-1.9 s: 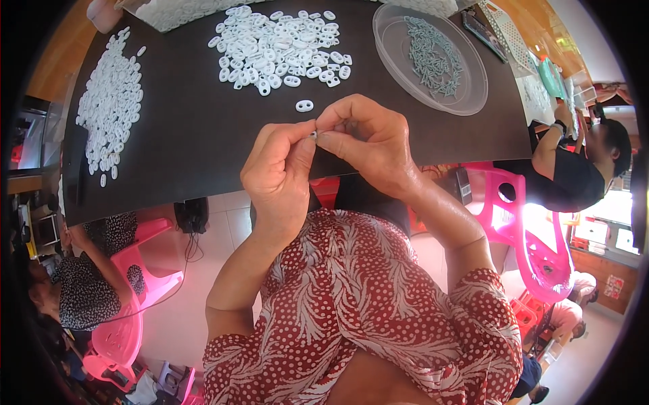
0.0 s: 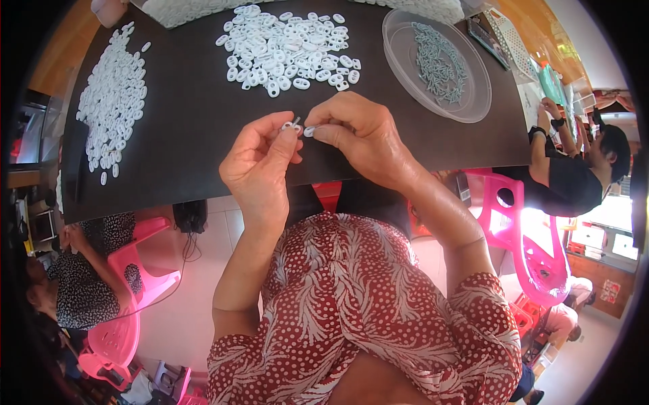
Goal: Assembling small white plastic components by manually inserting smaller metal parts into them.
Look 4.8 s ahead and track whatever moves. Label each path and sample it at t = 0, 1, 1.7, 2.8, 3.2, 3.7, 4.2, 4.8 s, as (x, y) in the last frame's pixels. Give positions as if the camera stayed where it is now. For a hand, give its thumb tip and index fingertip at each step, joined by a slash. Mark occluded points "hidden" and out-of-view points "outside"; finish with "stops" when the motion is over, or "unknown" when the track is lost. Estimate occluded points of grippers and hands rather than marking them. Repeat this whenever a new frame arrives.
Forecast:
white plastic cord-lock insert: (291, 128) (306, 141) (309, 144) (314, 141) (320, 145) (320, 150) (316, 149) (320, 157)
small metal spring: (297, 120) (310, 134) (313, 139) hidden hidden hidden hidden hidden
white oval two-hole shell: (309, 132) (323, 128) (318, 131) (314, 133) (320, 136) (320, 144) (314, 140) (322, 151)
left hand: (292, 128)/(289, 114) (307, 142)/(302, 126) (310, 145)/(304, 131) (309, 140)/(306, 120) (308, 140)/(308, 125) (307, 148)/(305, 133) (300, 147)/(302, 129) (304, 159)/(305, 140)
right hand: (320, 131)/(320, 121) (329, 130)/(321, 113) (328, 132)/(317, 120) (323, 156)/(319, 126) (325, 154)/(324, 128) (321, 159)/(324, 133) (316, 160)/(323, 130) (314, 161)/(328, 140)

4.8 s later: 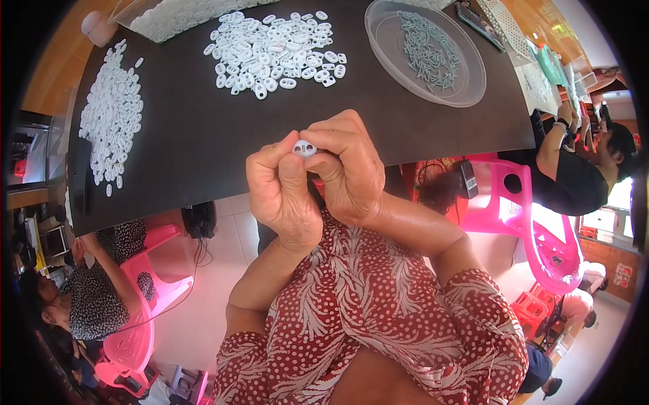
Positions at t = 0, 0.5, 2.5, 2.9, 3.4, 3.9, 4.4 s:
white plastic cord-lock insert: (305, 154) (307, 143) (301, 93) (318, 112) (327, 126) (321, 116) (308, 120)
left hand: (289, 157)/(290, 138) (293, 147)/(294, 129) (294, 88)/(298, 89) (311, 107)/(314, 105) (326, 128)/(326, 116) (318, 117)/(317, 110) (309, 121)/(311, 110)
right hand: (301, 158)/(311, 136) (305, 145)/(313, 126) (409, 72)/(407, 67) (415, 69)/(415, 66) (412, 71)/(411, 69) (410, 57)/(412, 57) (337, 117)/(333, 110)

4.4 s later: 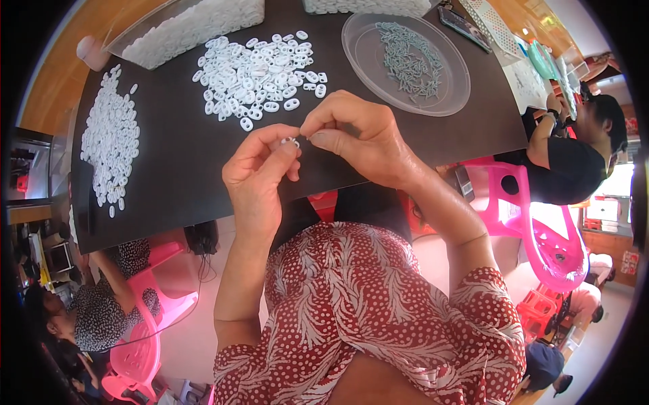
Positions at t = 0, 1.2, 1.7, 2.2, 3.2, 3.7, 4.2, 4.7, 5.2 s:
white plastic cord-lock insert: (291, 143) (292, 152) (292, 154) (292, 158) (275, 151) (269, 149) (282, 150) stops
white oval two-hole shell: (291, 104) (291, 104) (291, 104) (291, 104) (291, 104) (294, 123) (290, 136) (291, 143) (293, 142)
small metal spring: hidden (301, 148) (298, 148) (295, 155) (283, 148) (276, 144) (279, 146) (282, 148) (285, 150)
left hand: (292, 143)/(294, 132) (293, 158)/(293, 144) (294, 158)/(291, 143) (291, 161)/(291, 150) (275, 158)/(272, 143) (269, 154)/(266, 139) (280, 151)/(281, 139) (280, 157)/(280, 145) (278, 156)/(277, 144)
right hand: (319, 139)/(313, 132) (312, 150)/(307, 136) (308, 153)/(304, 139) (304, 154)/(302, 144) (316, 106)/(308, 98) (304, 122)/(300, 118) (294, 137)/(290, 132) (296, 143)/(292, 138) (299, 140)/(291, 132)

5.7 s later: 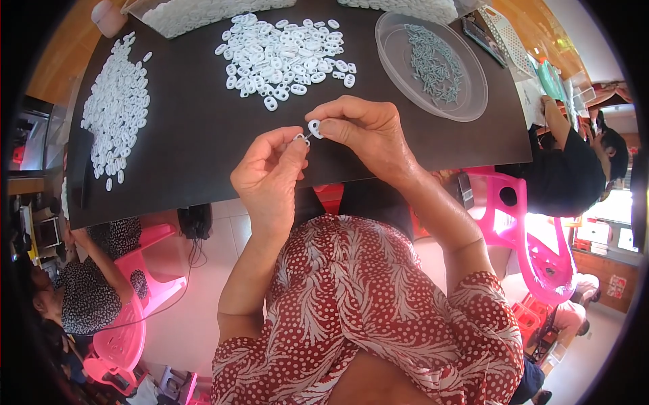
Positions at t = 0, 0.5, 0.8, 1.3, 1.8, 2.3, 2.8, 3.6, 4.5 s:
white plastic cord-lock insert: (301, 140) (303, 140) (306, 140) (311, 141) (314, 142) (316, 145) (315, 150) (312, 163) (308, 163)
white oval two-hole shell: (315, 128) (313, 130) (310, 133) (314, 134) (315, 133) (318, 137) (315, 143) (310, 154) (306, 157)
left hand: (302, 141)/(299, 130) (303, 140)/(301, 131) (307, 138)/(303, 127) (312, 139)/(305, 121) (307, 138)/(307, 118) (308, 145)/(307, 124) (303, 153)/(301, 133) (291, 163)/(296, 143) (287, 167)/(292, 148)
right hand: (322, 127)/(314, 120) (321, 130)/(319, 119) (322, 131)/(319, 126) (326, 133)/(322, 127) (321, 149)/(319, 126) (324, 151)/(321, 125) (322, 152)/(319, 128) (308, 172)/(312, 135) (308, 169)/(309, 141)

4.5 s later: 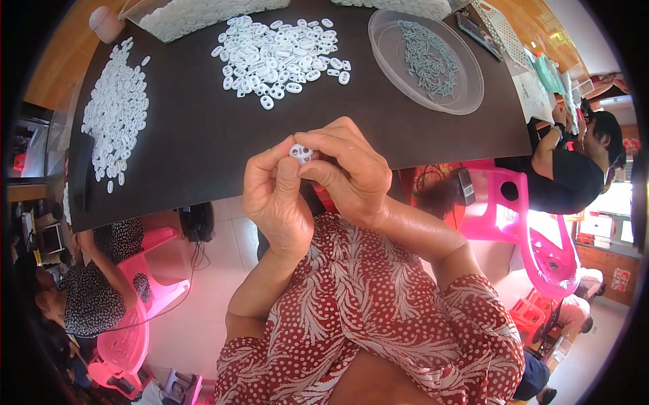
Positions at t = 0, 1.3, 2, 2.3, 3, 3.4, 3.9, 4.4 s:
white oval two-hole shell: (300, 152) (301, 143) (300, 146) (298, 149) (303, 145) stops
left hand: (283, 163)/(288, 145) (304, 155)/(283, 133) (299, 153)/(282, 130) (299, 157)/(280, 134) (300, 155)/(285, 134) (293, 149)/(284, 129) (291, 147)/(288, 127) (292, 146)/(291, 132)
right hand: (304, 165)/(304, 137) (314, 140)/(309, 137) (310, 141)/(299, 137) (309, 146)/(300, 146) (312, 141)/(306, 138) (312, 157)/(305, 138) stops

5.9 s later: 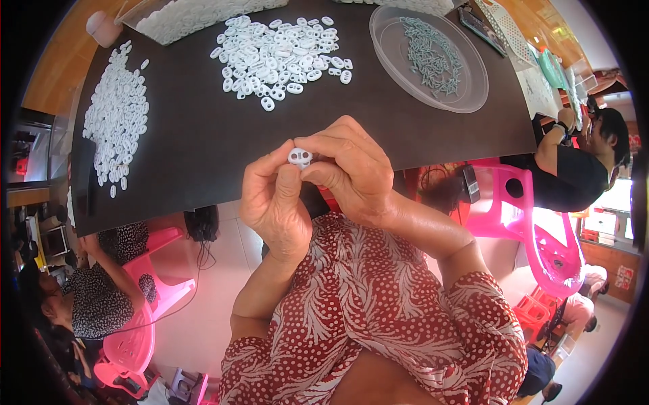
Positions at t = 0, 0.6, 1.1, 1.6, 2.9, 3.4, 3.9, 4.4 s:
white plastic cord-lock insert: hidden hidden hidden hidden hidden hidden (335, 88) (343, 122)
left hand: (285, 170)/(286, 149) (293, 176)/(292, 159) (291, 182)/(291, 162) (289, 169)/(287, 155) (321, 95)/(335, 78) (333, 95)/(333, 93) (323, 90)/(331, 68) (338, 121)/(333, 102)
right hand: (304, 171)/(306, 142) (302, 170)/(308, 148) (301, 175)/(305, 152) (302, 161)/(302, 146) outside (431, 42)/(428, 34) (366, 92)/(358, 92) (350, 119)/(342, 112)

